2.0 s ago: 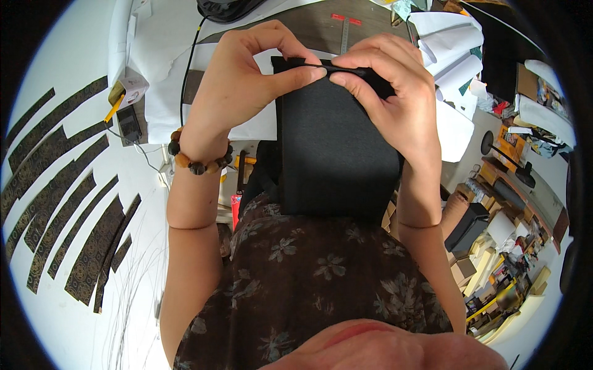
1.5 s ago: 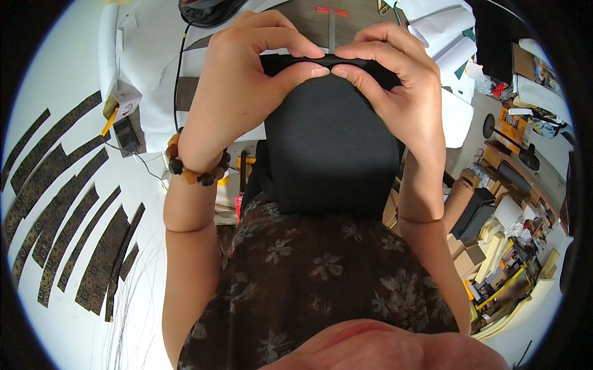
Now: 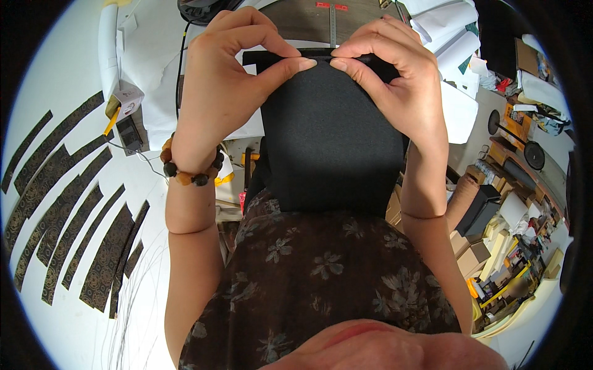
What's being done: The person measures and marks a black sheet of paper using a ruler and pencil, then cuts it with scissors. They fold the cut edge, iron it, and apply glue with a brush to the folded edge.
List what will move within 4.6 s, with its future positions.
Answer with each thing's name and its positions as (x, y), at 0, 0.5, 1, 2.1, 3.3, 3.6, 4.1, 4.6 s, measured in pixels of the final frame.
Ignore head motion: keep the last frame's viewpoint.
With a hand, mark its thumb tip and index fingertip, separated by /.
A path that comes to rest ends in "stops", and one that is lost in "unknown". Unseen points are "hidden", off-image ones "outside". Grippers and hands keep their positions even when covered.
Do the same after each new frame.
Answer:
black sheet: (332, 134) (340, 133) (343, 133) (350, 133) (350, 133) (351, 133) (349, 130) (340, 127)
left hand: (298, 66)/(294, 52) (329, 64)/(332, 47) (338, 60)/(340, 48) (348, 62)/(353, 51) (367, 62)/(373, 54) (369, 60)/(377, 54) (356, 55)/(357, 45) (316, 48)/(310, 42)
right hand: (340, 66)/(341, 55) (366, 61)/(371, 47) (369, 63)/(378, 50) (377, 67)/(385, 56) (384, 67)/(388, 57) (385, 67)/(389, 57) (383, 62)/(388, 56) (371, 52)/(371, 50)

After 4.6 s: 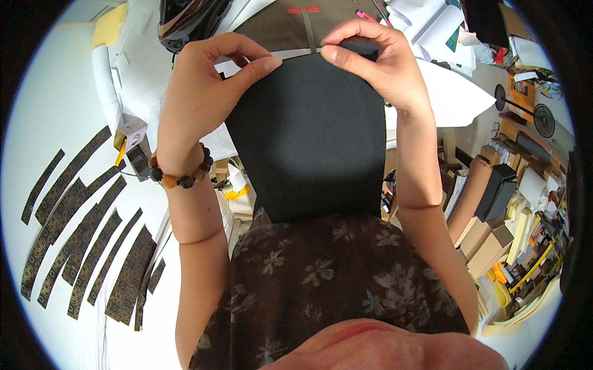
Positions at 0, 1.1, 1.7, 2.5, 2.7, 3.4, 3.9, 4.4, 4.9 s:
black sheet: (310, 134) (258, 121) (233, 128) (238, 133) (241, 126) (249, 121) (238, 122) (237, 125) (238, 134)
left hand: (271, 65)/(266, 59) (220, 106)/(204, 47) (319, 140)/(300, 91) (317, 123)/(326, 74) (319, 123)/(340, 81) (297, 74)/(268, 19) (323, 122)/(290, 60) (325, 121)/(290, 60) unknown
right hand: (326, 53)/(327, 50) (341, 104)/(351, 98) (315, 81)/(323, 59) (339, 90)/(345, 80) (335, 111)/(345, 94) (330, 104)/(342, 86) (305, 41)/(309, 41) (290, 22)/(300, 28) (309, 60)/(331, 49)

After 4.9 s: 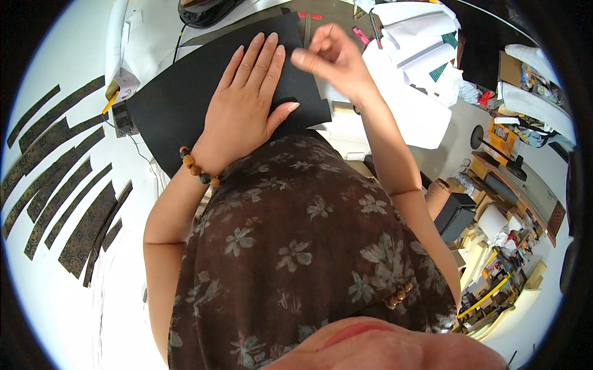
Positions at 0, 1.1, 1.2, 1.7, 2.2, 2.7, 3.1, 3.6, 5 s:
black and copper iron: (209, 9) outside outside (236, 76) (243, 56) (263, 95) (255, 111) (263, 85) outside
right hand: (296, 53)/(317, 49) outside outside (253, 59)/(241, 18) (270, 41)/outside (304, 91)/(300, 55) (305, 112)/(297, 79) (311, 81)/(309, 48) unknown

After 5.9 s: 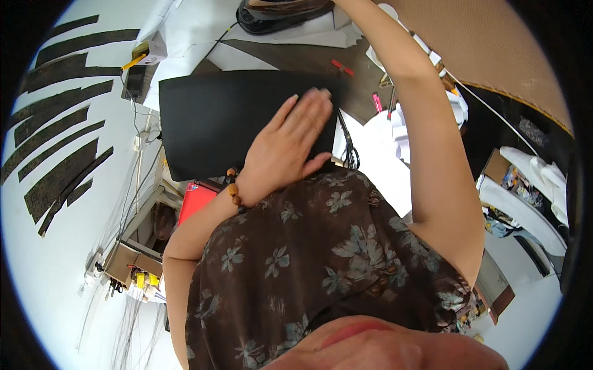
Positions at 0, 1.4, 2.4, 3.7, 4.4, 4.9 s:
black sheet: (248, 120) (237, 125) (250, 121) (240, 122) stops
black and copper iron: (283, 8) (325, 56) stops
translucent glue bottle: hidden (388, 48) (416, 121) (378, 105) (399, 106) (399, 109)
left hand: (326, 151)/(328, 102) (311, 133)/(304, 107) (300, 141)/(323, 111) (299, 139)/(305, 127) (293, 141)/(309, 110) (294, 141)/(309, 110)
right hand: outside (399, 57)/(386, 37) (408, 128)/(414, 85) (385, 110)/(387, 86) (384, 105)/(401, 74) (387, 105)/(403, 73)

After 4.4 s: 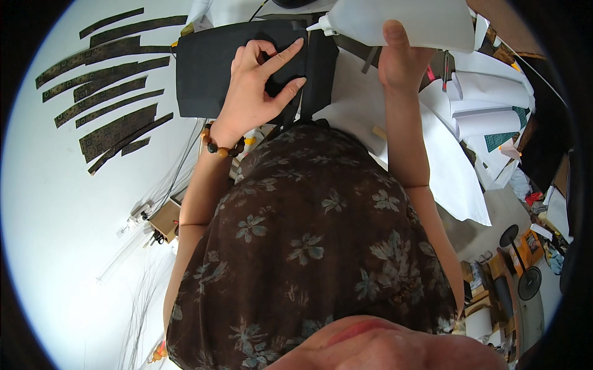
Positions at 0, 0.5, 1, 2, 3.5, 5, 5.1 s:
translucent glue bottle: (397, 22) (392, 20) (393, 21) (393, 25) (391, 35) (385, 68) (385, 72)
left hand: (297, 82)/(303, 46) (298, 82)/(303, 45) (301, 80)/(298, 45) (296, 28)/(296, 26) (292, 26)/(292, 25) (298, 24)/(293, 27) (298, 23)/(293, 27)
right hand: (387, 29)/(414, 6) (383, 24)/(411, 1) (382, 26)/(411, 5) (380, 31)/(405, 7) (373, 40)/(403, 15) (371, 97)/(388, 32) (367, 102)/(386, 40)

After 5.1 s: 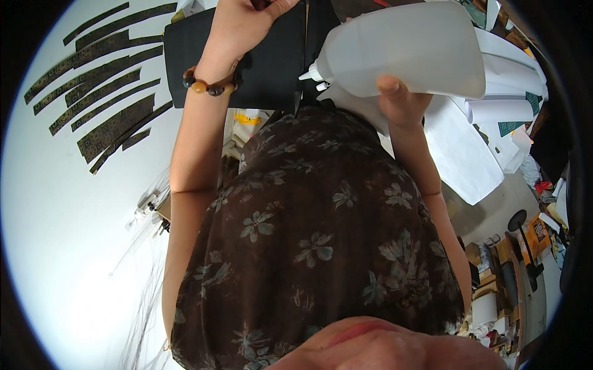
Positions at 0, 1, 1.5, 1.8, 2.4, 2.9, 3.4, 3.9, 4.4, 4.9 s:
black sheet: (255, 60) (254, 59) (253, 59) (252, 58) (256, 56) (260, 51) (254, 48) (250, 44) (250, 52) (258, 50)
translucent glue bottle: (398, 53) (403, 48) (403, 31) (406, 14) (427, 10) (432, 23) outside stops
thin blue brush: hidden hidden hidden hidden hidden outside outside outside (403, 1) (402, 64)
left hand: outside/(289, 3) outside/(288, 3) outside/(289, 3) outside/(291, 3) (294, 3)/(293, 2) (287, 6)/(283, 10) (288, 12)/(283, 14) (292, 14)/(285, 14) (292, 7)/(289, 10) outside/(291, 0)
right hand: (380, 88)/(397, 16) (379, 86)/(403, 37) (377, 55)/(410, 18) (382, 21)/outside (420, 30)/(448, 10) (440, 20)/(425, 7) outside outside (404, 15)/(402, 9) (413, 45)/(418, 49)

